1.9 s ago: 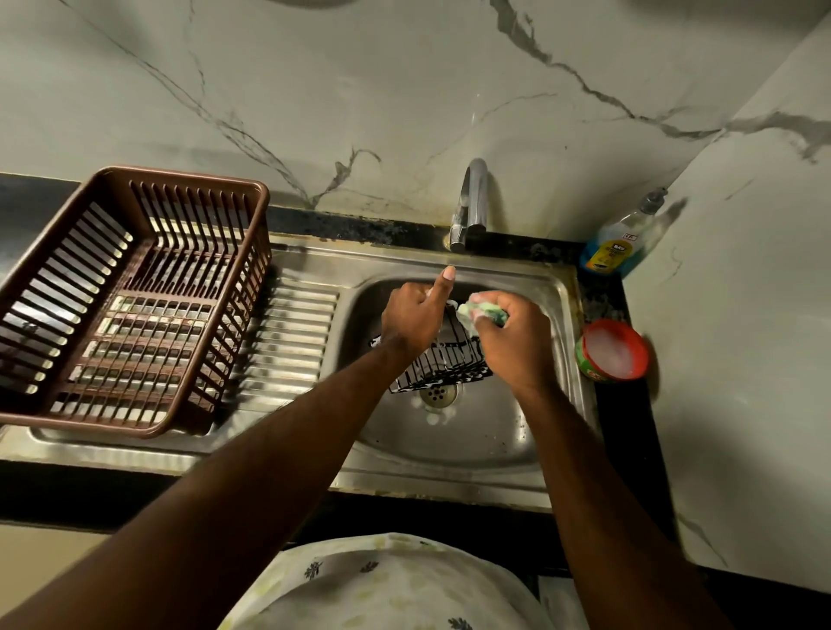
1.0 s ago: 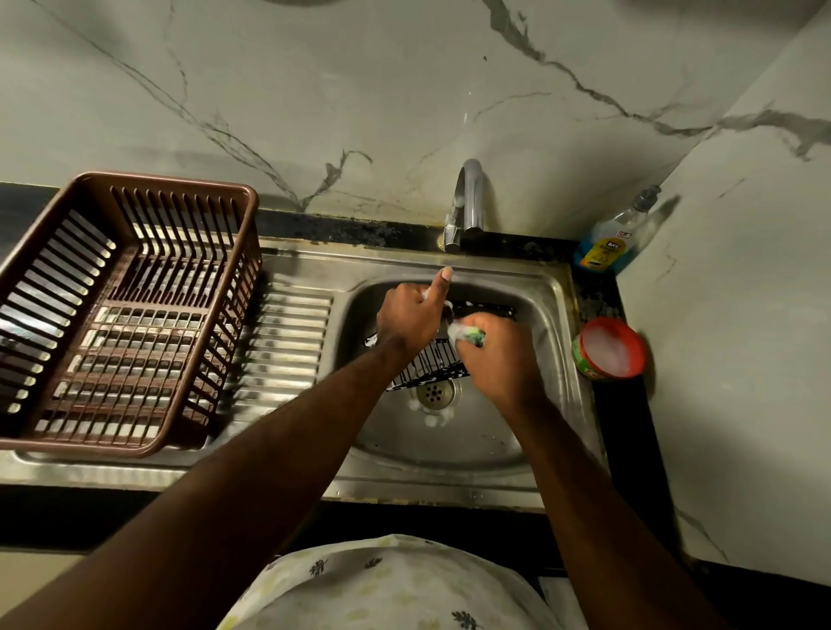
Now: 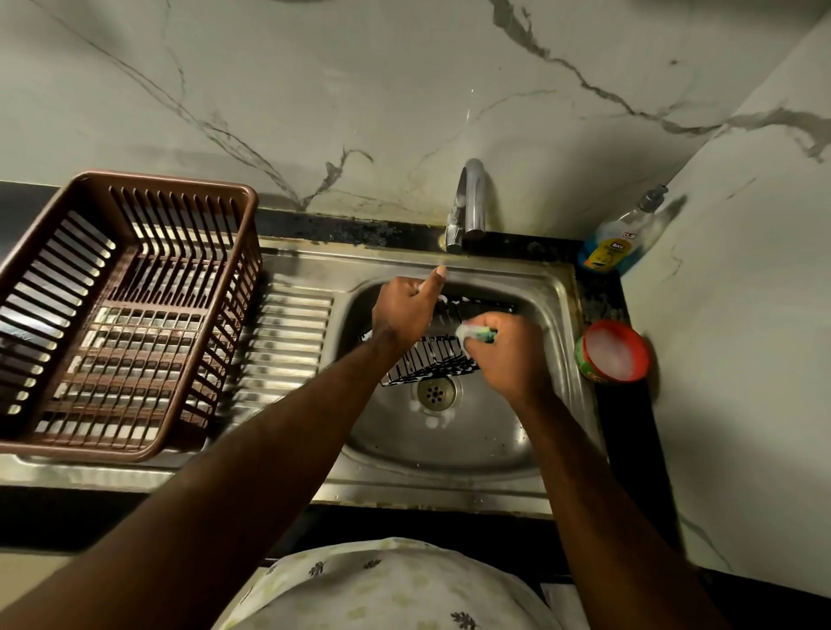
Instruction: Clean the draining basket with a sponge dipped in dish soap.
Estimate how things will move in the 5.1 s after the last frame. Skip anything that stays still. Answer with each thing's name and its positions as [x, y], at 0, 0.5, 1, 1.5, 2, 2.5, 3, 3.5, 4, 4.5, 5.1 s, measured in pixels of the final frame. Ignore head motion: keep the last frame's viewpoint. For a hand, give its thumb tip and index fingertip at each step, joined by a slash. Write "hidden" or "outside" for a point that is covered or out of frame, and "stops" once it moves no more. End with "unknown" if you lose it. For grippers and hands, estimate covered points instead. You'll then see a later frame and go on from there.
black wire basket: [439, 343] [444, 347] [438, 348] [437, 347] [438, 349] [444, 349] [453, 356] [456, 355] [470, 337] stops
soapy green sponge: [475, 335] [471, 317] [492, 331] [474, 321] [473, 314] [480, 338] [483, 347] [475, 333] [477, 348] [487, 364] [485, 358]
left hand: [440, 268]/[428, 310] [450, 276]/[439, 316] [434, 283]/[422, 318] [436, 282]/[426, 317] [443, 294]/[433, 315] [426, 295]/[418, 320] [442, 354]/[458, 347] [446, 365]/[460, 360] [445, 353]/[457, 352] [437, 357]/[448, 358] [433, 350]/[442, 354]
right hand: [466, 336]/[466, 325] [462, 314]/[462, 305] [486, 335]/[488, 318] [464, 320]/[466, 315] [464, 315]/[464, 311] [470, 339]/[467, 333] [475, 354]/[472, 353] [473, 339]/[470, 320] [475, 350]/[475, 341] [479, 359]/[484, 366] [479, 361]/[479, 353]

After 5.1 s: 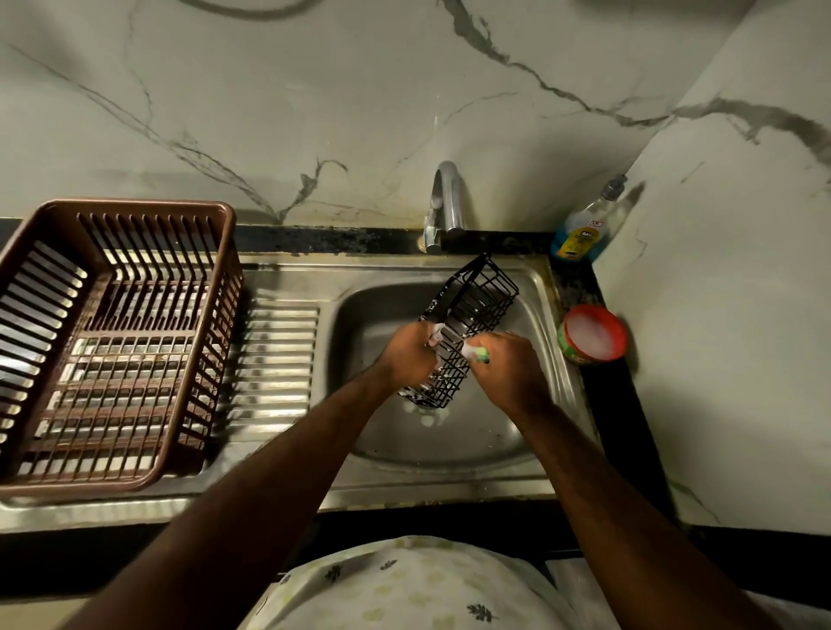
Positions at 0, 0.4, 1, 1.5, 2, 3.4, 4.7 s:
black wire basket: [457, 330] [458, 328] [455, 328] [450, 326] [435, 323] [446, 335] [444, 337]
soapy green sponge: [475, 352] [467, 342] [469, 337] [462, 294] [445, 305] [452, 320] [477, 340]
left hand: [425, 349]/[434, 352] [422, 346]/[436, 353] [419, 345]/[432, 343] [419, 336]/[429, 335] [406, 332]/[417, 331] [418, 346]/[426, 348] [419, 309]/[429, 321]
right hand: [470, 355]/[469, 347] [463, 344]/[460, 329] [467, 340]/[462, 325] [459, 297]/[461, 279] [442, 311]/[441, 293] [449, 325]/[447, 311] [467, 340]/[471, 320]

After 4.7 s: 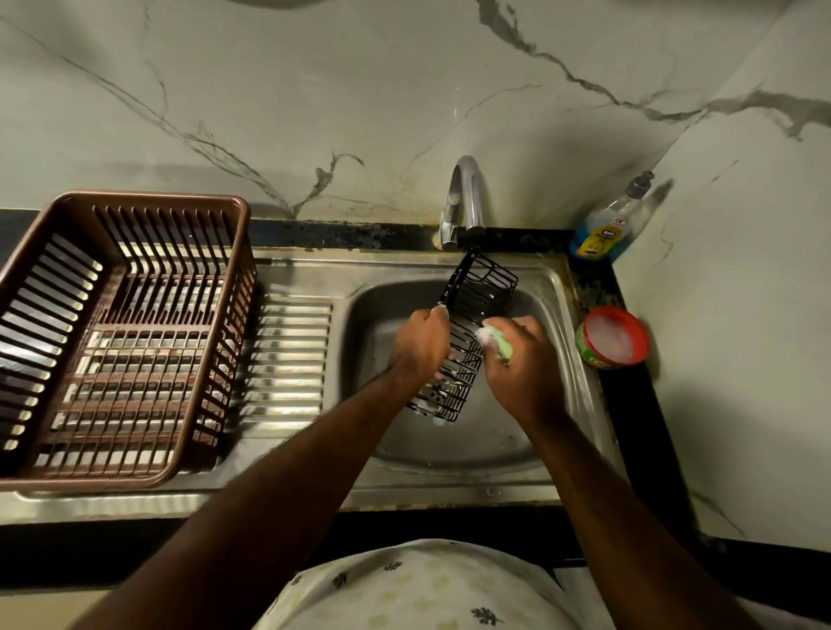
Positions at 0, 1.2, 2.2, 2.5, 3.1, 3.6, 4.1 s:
soapy green sponge: [495, 342] [487, 316] [473, 329] [487, 343] [510, 312] [477, 323] [472, 325]
left hand: [435, 309]/[445, 321] [442, 318]/[448, 326] [444, 316]/[450, 330] [440, 308]/[442, 324] [446, 305]/[443, 331] [446, 311]/[447, 337] [447, 315]/[445, 341]
right hand: [485, 342]/[489, 321] [483, 323]/[484, 299] [472, 334]/[465, 320] [486, 346]/[480, 334] [517, 322]/[513, 294] [485, 336]/[476, 314] [483, 339]/[468, 314]

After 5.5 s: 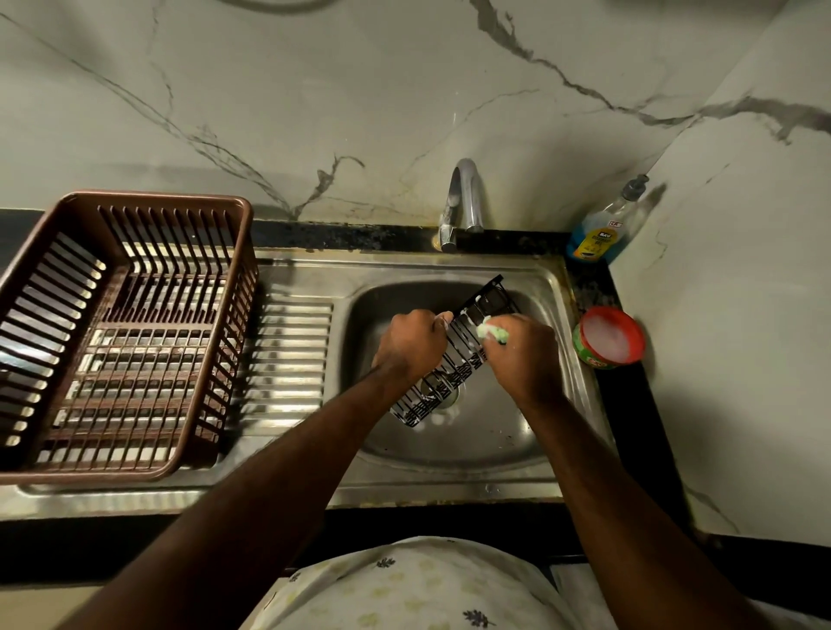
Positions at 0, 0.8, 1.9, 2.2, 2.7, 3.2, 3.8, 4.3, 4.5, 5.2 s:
black wire basket: [456, 351] [454, 361] [445, 341] [450, 346] [441, 347] [442, 347] [445, 352] [454, 363] [451, 359] [442, 368]
soapy green sponge: [492, 333] [478, 326] [499, 323] [488, 296] [489, 319] [499, 331] [497, 323] [485, 325] [487, 330] [481, 304]
left hand: [446, 316]/[438, 341] [441, 321]/[432, 349] [424, 301]/[428, 325] [433, 306]/[433, 336] [429, 303]/[421, 337] [425, 308]/[418, 335] [429, 313]/[426, 346] [459, 311]/[465, 323] [458, 303]/[463, 319] [454, 302]/[462, 319]
right hand: [491, 334]/[491, 323] [476, 328]/[474, 315] [500, 324]/[493, 311] [489, 291]/[489, 280] [485, 316]/[484, 311] [498, 338]/[502, 319] [498, 324]/[500, 309] [488, 330]/[484, 302] [486, 331]/[485, 306] [480, 302]/[481, 287]

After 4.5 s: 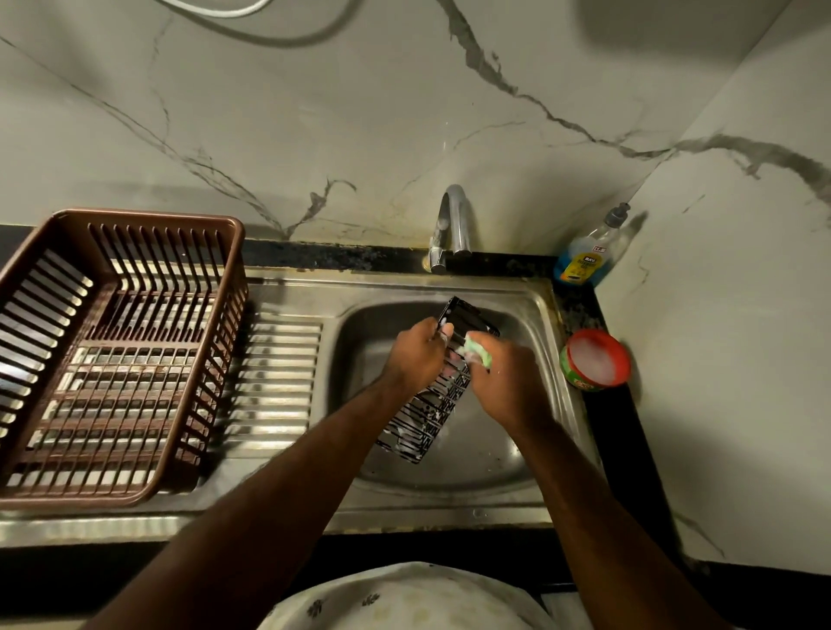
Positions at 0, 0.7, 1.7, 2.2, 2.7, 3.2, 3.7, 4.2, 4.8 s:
black wire basket: [439, 381] [430, 390] [421, 389] [412, 379] [419, 381] [437, 373] [448, 387] stops
soapy green sponge: [475, 352] [469, 327] [471, 336] [469, 328] [466, 331] [460, 341] [471, 359] [511, 347] [488, 362]
left hand: [447, 325]/[451, 341] [443, 324]/[450, 341] [432, 314]/[437, 336] [419, 307]/[424, 329] [427, 310]/[429, 336] [425, 307]/[439, 344] [446, 353]/[459, 345] [448, 361]/[460, 357] [450, 379]/[457, 368]
right hand: [474, 354]/[473, 328] [468, 325]/[469, 310] [464, 335]/[466, 322] [463, 328]/[465, 309] [461, 334]/[461, 315] [461, 342]/[457, 330] [469, 355]/[463, 346] [503, 350]/[501, 330] [485, 371]/[486, 349]

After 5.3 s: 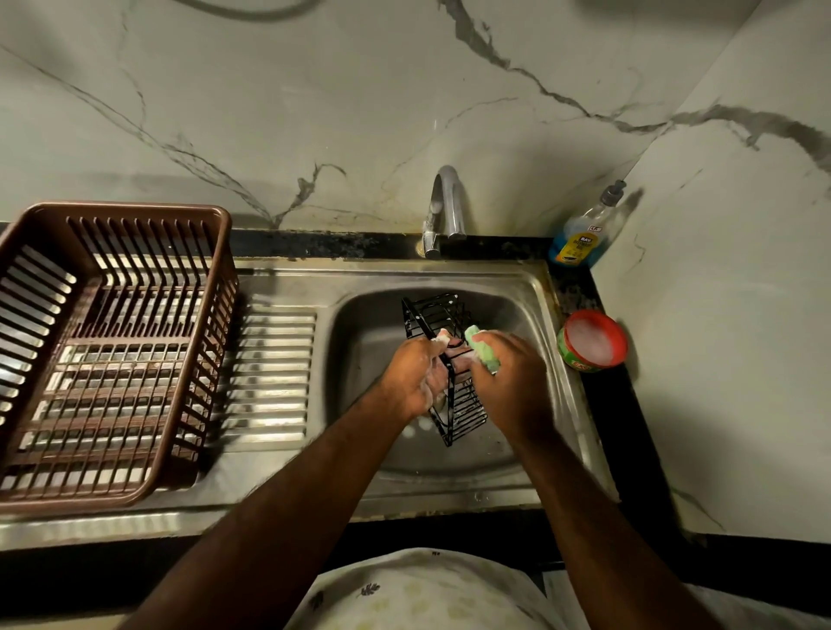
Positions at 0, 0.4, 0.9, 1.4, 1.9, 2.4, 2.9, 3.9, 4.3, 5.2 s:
black wire basket: [447, 368] [448, 366] [444, 362] [442, 358] [445, 358] [444, 360] [442, 357] [432, 348] stops
soapy green sponge: [482, 348] [491, 356] [481, 350] [486, 348] [490, 355] [497, 337] [485, 339] [465, 315] [470, 312] [474, 310]
left hand: [442, 350]/[457, 353] [431, 329]/[448, 346] [434, 310]/[441, 345] [425, 307]/[430, 335] [432, 306]/[439, 342] [425, 309]/[432, 338] [428, 312]/[436, 337] [414, 294]/[424, 321] [412, 287]/[420, 315] [416, 290]/[421, 322]
right hand: [478, 357]/[479, 335] [489, 361]/[490, 344] [475, 352]/[477, 331] [479, 349]/[484, 330] [479, 358]/[479, 338] [487, 343]/[489, 323] [477, 345]/[473, 324] [458, 324]/[456, 304] [460, 321]/[456, 302] [461, 312]/[460, 301]

